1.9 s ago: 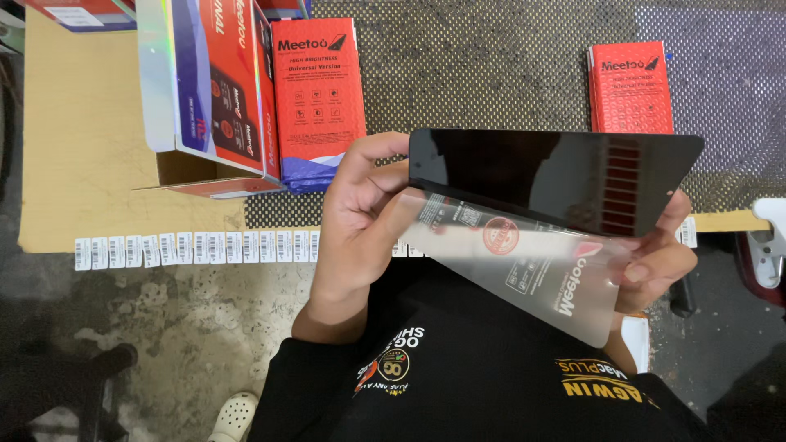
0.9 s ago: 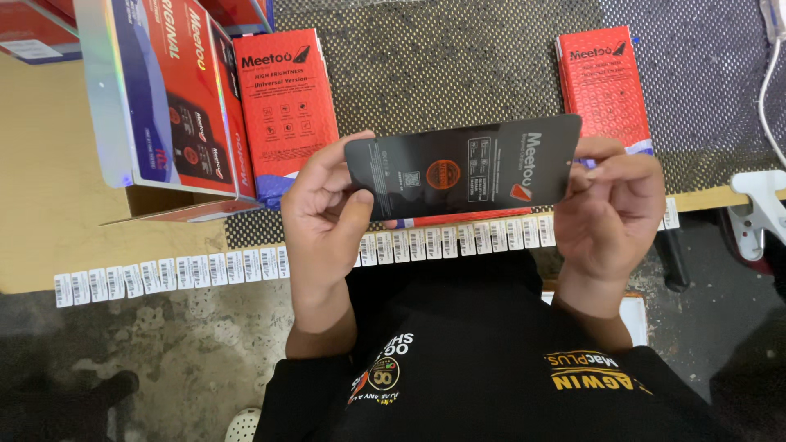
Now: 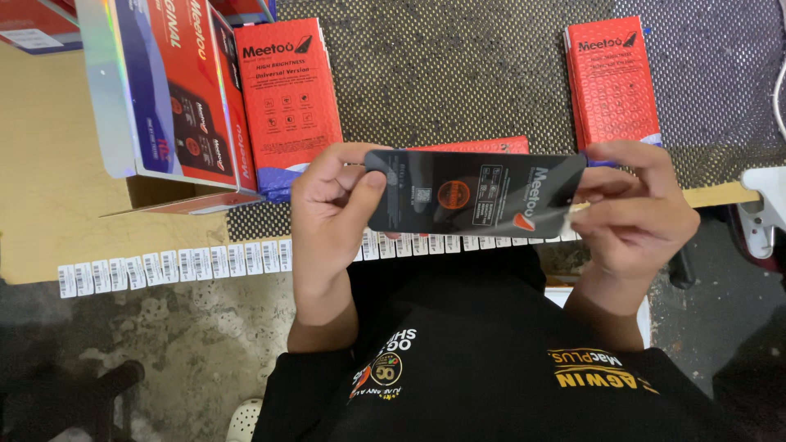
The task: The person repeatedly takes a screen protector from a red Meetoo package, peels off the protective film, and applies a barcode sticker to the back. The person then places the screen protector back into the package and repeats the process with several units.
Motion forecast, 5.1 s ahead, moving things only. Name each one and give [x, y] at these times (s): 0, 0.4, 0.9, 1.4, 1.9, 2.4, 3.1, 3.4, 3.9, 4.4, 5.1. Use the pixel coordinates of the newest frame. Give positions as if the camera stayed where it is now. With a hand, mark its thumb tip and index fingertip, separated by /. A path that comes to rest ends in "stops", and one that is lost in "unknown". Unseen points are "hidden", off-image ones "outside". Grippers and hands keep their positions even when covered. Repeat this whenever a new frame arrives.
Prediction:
phone screen with printed film: [474, 194] [492, 184] [490, 184] [498, 189] [475, 166] [502, 194] [492, 194] [492, 191] [482, 143] [483, 156] [505, 96]
left hand: [381, 171]/[387, 160] [400, 175]/[404, 167] [398, 178]/[395, 176] [387, 175]/[390, 169] [367, 173]/[370, 162] [405, 186]/[403, 185] [407, 197]/[413, 186] [401, 194]/[403, 187] [402, 176]/[409, 153] [396, 195]/[402, 170] [422, 179]/[412, 158]
right hand: [574, 210]/[579, 211] [610, 155]/[610, 150] [601, 125]/[603, 121] [632, 142]/[632, 136] [620, 165]/[616, 159] [648, 228]/[650, 224] [627, 258]/[651, 272] [610, 215]/[621, 216] [450, 306]/[434, 208] [509, 247]/[524, 149] [527, 232]/[513, 158]

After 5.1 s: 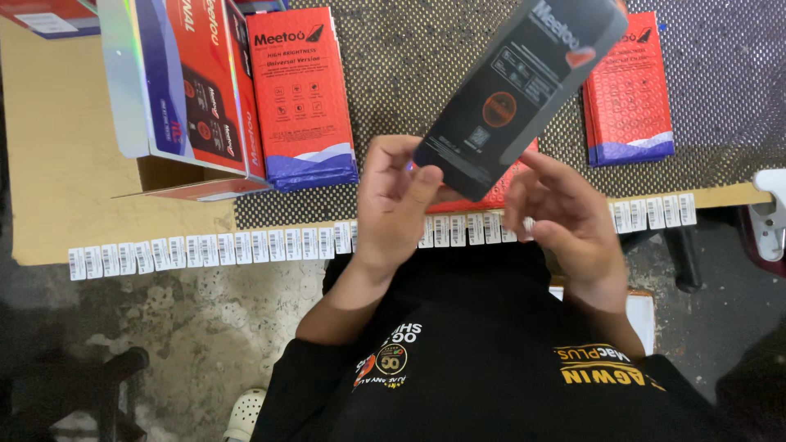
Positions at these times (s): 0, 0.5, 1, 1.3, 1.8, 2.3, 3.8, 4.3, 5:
phone screen with printed film: [518, 88] [495, 105] [478, 127] [422, 120] [385, 117] [421, 130] [460, 144] [458, 151] [457, 152]
white barcode sticker: [688, 209] [688, 209] [688, 209] [688, 209] [688, 209] [688, 209] [709, 181] [483, 169] [470, 164]
left hand: [432, 171]/[422, 150] [468, 209]/[445, 187] [471, 221]/[444, 144] [450, 201]/[459, 146] [418, 236]/[425, 138] [439, 249]/[445, 158] [468, 251]/[498, 188] [449, 246]/[461, 183] [454, 238]/[471, 186]
right hand: [536, 227]/[524, 153] [504, 197]/[508, 157] [477, 214]/[488, 173] [439, 228]/[451, 180] [457, 268]/[453, 246] [474, 248]/[465, 242] [715, 179]/[699, 202] [467, 176]/[489, 167] [450, 168]/[481, 162]

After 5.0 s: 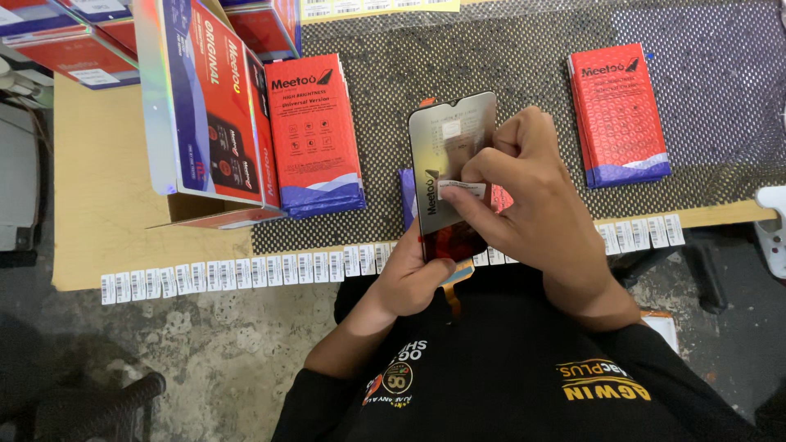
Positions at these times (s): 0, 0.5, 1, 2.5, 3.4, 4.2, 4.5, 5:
phone screen with printed film: [452, 178] [449, 179] [464, 183] [519, 157] [640, 160] [574, 166] [552, 175] hidden
red Meetoo bubble pouch: [496, 198] [496, 198] [496, 198] [496, 198] [478, 197] [496, 207] [490, 208] [501, 193]
left hand: [454, 259]/[468, 209] [448, 256]/[460, 202] [457, 270]/[474, 219] [474, 224]/[489, 154] [487, 248]/[493, 156] [501, 255]/[493, 148] [497, 255]/[484, 150] [524, 240]/[467, 128]
right hand: [444, 194]/[473, 187] [440, 192]/[492, 183] [442, 189]/[523, 118] [497, 256]/[529, 170] [618, 190]/[635, 173] [539, 199]/[529, 180] [522, 218]/[528, 181] [475, 284]/[492, 204]

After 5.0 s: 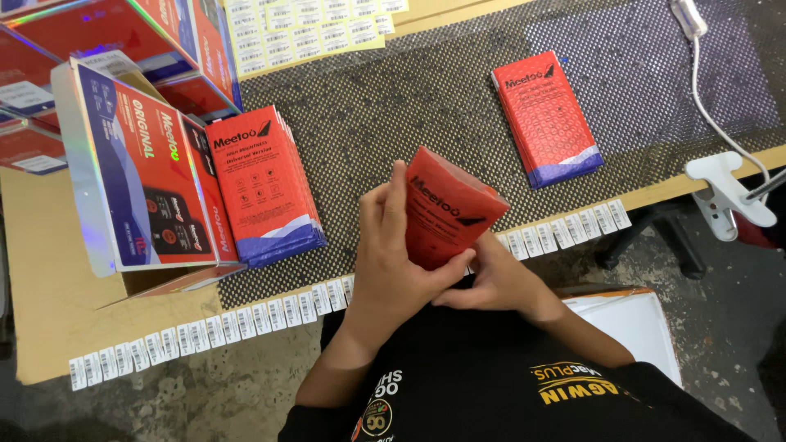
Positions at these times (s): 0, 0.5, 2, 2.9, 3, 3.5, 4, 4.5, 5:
red Meetoo bubble pouch: [442, 215] [546, 103] [527, 127] stops
red Meetoo bubble pouch: [262, 183] [262, 183] [262, 183] [414, 243] [417, 238] [422, 255] [430, 253] [405, 212] [419, 219]
phone screen with printed film: hidden hidden hidden hidden hidden hidden [520, 216] [587, 166] [547, 187]
left hand: [471, 255]/[394, 163] [484, 256]/[442, 174] [311, 272]/[257, 227] [367, 289]/[345, 236] [364, 284]/[340, 232] [398, 309]/[356, 235] [401, 301]/[362, 225] [399, 264]/[360, 209] [414, 258]/[400, 218]
right hand: [440, 304]/[440, 225] [566, 155]/[578, 100] [375, 261]/[358, 227] [493, 217]/[503, 189] [493, 230]/[507, 212] [504, 234]/[502, 226] [504, 234]/[510, 248] [641, 177]/[626, 181] [602, 186]/[580, 211]

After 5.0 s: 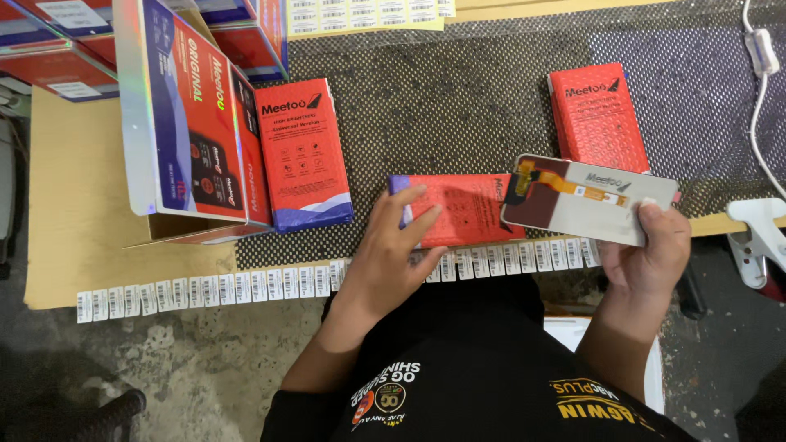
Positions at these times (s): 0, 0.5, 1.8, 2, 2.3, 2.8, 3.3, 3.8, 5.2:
red Meetoo bubble pouch: [457, 210] [391, 203] stops
phone screen with printed film: [589, 200] [524, 237] [434, 139] [447, 138] [447, 132] [445, 136] [436, 128] [403, 98] [460, 129]
left hand: [445, 248]/[438, 205] [439, 250]/[489, 224] [431, 241]/[432, 150] [440, 219]/[432, 148] [447, 206]/[442, 148] [452, 214]/[430, 139] [420, 198]/[406, 138] [408, 154]/[428, 118] [455, 179]/[482, 160]
right hand: [650, 207]/[620, 230] [587, 195]/[591, 221] [451, 249]/[444, 243] [444, 249]/[444, 235] [450, 251]/[451, 230] [448, 242]/[445, 235] [472, 225]/[459, 245] [442, 245]/[444, 227] [484, 287]/[488, 258]

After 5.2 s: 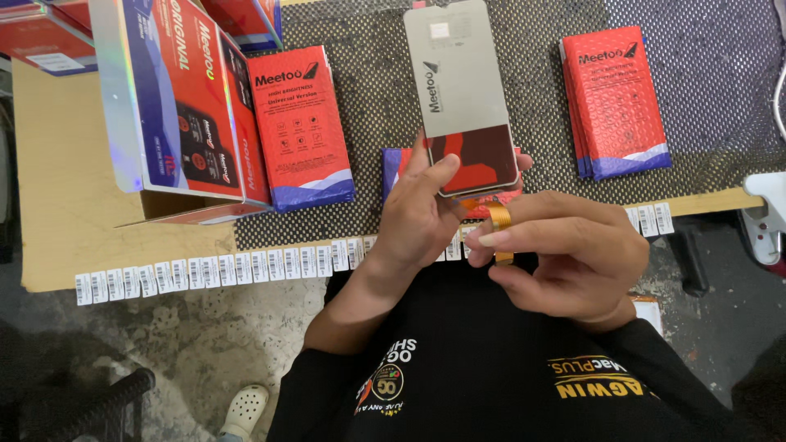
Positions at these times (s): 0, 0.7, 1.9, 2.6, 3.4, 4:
phone screen with printed film: [462, 98] [471, 132] [464, 147] [501, 172] [478, 119] [495, 135]
left hand: [456, 154]/[485, 134] [480, 238]/[478, 180] [449, 234]/[448, 207] [478, 258]/[472, 239] [433, 231]/[425, 197] [363, 169]/[343, 131]
right hand: [487, 269]/[491, 238] [533, 164]/[529, 167] [489, 170]/[481, 140] [534, 137]/[536, 149] [567, 253]/[561, 240] [568, 268]/[555, 254]

